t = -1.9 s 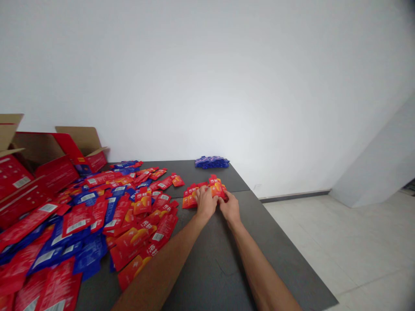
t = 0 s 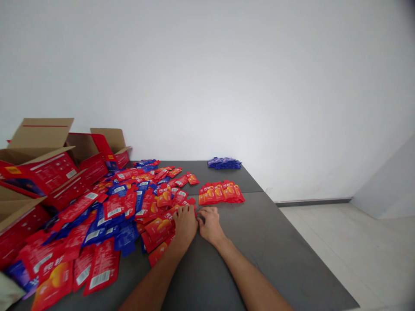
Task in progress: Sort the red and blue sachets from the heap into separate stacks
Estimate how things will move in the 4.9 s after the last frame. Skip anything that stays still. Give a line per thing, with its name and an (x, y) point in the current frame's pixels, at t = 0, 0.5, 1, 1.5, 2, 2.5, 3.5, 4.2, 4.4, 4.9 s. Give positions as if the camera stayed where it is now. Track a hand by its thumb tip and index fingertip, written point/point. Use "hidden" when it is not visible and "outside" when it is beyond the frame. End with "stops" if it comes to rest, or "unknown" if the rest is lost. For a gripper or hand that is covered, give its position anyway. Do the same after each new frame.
red sachet with orange fruit print: (190, 226) (196, 228) (200, 227) (203, 233) (201, 232) (202, 219) (209, 220) (212, 216) (211, 205) (220, 190)
left hand: (193, 216)/(194, 209) (193, 210)/(193, 206) (197, 209)/(195, 217) (200, 211)/(199, 219) (200, 210)/(198, 218) (198, 207)/(197, 208) (213, 230)/(214, 222) (210, 219)/(208, 223) (209, 211)/(209, 214) unknown
right hand: (200, 220)/(196, 215) (201, 213)/(199, 213) (203, 210)/(201, 214) (204, 209)/(206, 216) (204, 207)/(208, 218) (206, 206)/(206, 213) (214, 203)/(214, 210) (219, 201)/(216, 205) (220, 204)/(220, 200) (226, 198)/(225, 191)

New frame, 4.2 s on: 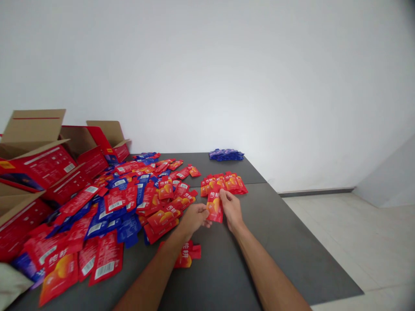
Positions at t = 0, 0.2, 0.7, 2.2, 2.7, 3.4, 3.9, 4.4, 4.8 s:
red sachet with orange fruit print: (215, 207) (213, 197) (223, 181) (217, 185) stops
red sachet with orange fruit print: (180, 254) (180, 254) (180, 254) (180, 254) (180, 254) (198, 230) (198, 228) (200, 229) (203, 229)
left hand: (212, 211)/(211, 215) (212, 202)/(211, 205) unknown
right hand: (221, 192)/(219, 197) (222, 195)/(223, 191) (229, 190)/(228, 182) (223, 193)/(220, 191) (208, 202)/(205, 203) (210, 205)/(207, 206) (201, 209)/(200, 208) (202, 203)/(202, 209) (204, 202)/(203, 208)

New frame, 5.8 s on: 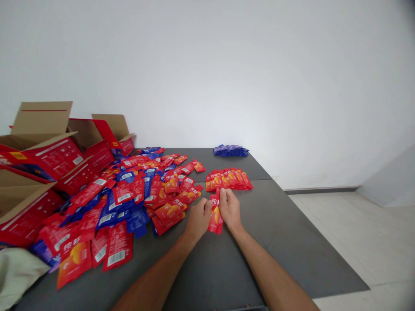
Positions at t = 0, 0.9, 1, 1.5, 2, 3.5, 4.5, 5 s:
red sachet with orange fruit print: (216, 215) (214, 209) (214, 208) (215, 204) (214, 206) (215, 192) (223, 177) (223, 177)
left hand: (209, 201)/(208, 210) (215, 202)/(211, 205) (216, 203)/(211, 205) (221, 215)/(218, 218) (218, 210)/(215, 212) (215, 200)/(211, 196) (223, 184)/(220, 182) (221, 187)/(218, 182)
right hand: (223, 190)/(220, 197) (220, 190)/(216, 204) (222, 190)/(217, 203) (226, 190)/(223, 200) (221, 192)/(219, 203) (223, 192)/(224, 191) (229, 184)/(227, 180) (228, 186)/(226, 182)

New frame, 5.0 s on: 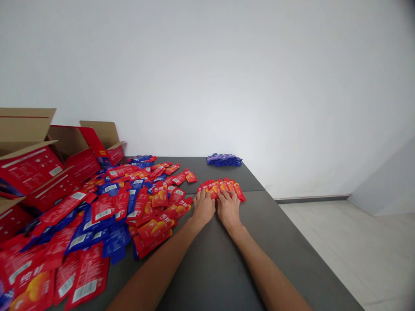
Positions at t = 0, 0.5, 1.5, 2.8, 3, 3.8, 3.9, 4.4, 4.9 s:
red sachet with orange fruit print: (178, 210) (180, 208) (194, 224) (193, 223) (191, 224) (204, 215) (205, 215) (213, 199) (222, 185)
left hand: (212, 200)/(210, 194) (186, 210)/(184, 204) (189, 205)/(187, 212) (186, 206)/(187, 217) (185, 206)/(187, 217) (207, 221)/(202, 215) (206, 220)/(201, 213) (214, 208)/(213, 197) (221, 197)/(217, 188)
right hand: (219, 199)/(217, 195) (203, 211)/(199, 208) (197, 215)/(196, 221) (202, 211)/(202, 223) (203, 211)/(202, 222) (214, 204)/(212, 214) (214, 204)/(212, 213) (215, 207)/(218, 193) (227, 194)/(227, 183)

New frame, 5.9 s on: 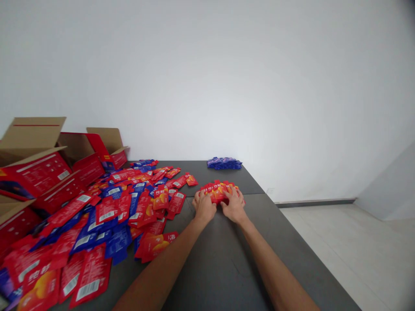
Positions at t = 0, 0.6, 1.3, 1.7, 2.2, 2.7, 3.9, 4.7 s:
red sachet with orange fruit print: (160, 244) (167, 242) (189, 228) (194, 231) (198, 239) (190, 243) (195, 213) (201, 225)
left hand: (214, 204)/(212, 198) (181, 233)/(180, 228) (189, 210)/(188, 209) (192, 217)/(190, 222) (192, 215)/(191, 221) (189, 213)/(189, 220) (200, 223)/(196, 218) (201, 234)/(199, 227)
right hand: (223, 204)/(223, 193) (196, 222)/(192, 211) (196, 214)/(195, 220) (196, 214)/(197, 221) (195, 217)/(195, 223) (189, 221)/(192, 229) (200, 211)/(198, 223) (202, 210)/(204, 219)

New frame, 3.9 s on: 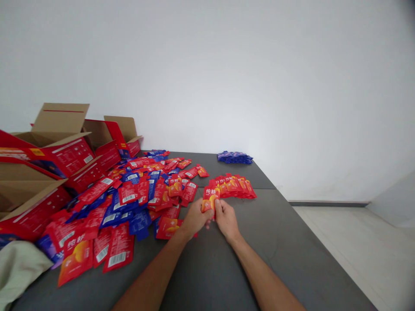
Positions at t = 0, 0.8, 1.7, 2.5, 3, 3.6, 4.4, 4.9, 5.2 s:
red sachet with orange fruit print: (209, 202) (216, 214) (218, 219) (221, 194) (238, 182) (237, 182) (231, 184) hidden hidden
left hand: (217, 211)/(212, 207) (218, 221)/(216, 215) (219, 232)/(221, 224) (222, 202)/(217, 196) (237, 190)/(236, 185) (239, 189)/(235, 181) (222, 182)/(221, 177) (199, 178)/(203, 176) (194, 179)/(198, 176)
right hand: (217, 200)/(214, 211) (220, 199)/(221, 208) (223, 198)/(221, 207) (223, 201)/(228, 189) (244, 192)/(242, 184) (244, 191)/(242, 183) (234, 185)/(231, 177) (202, 176)/(202, 175) (200, 175)/(201, 175)

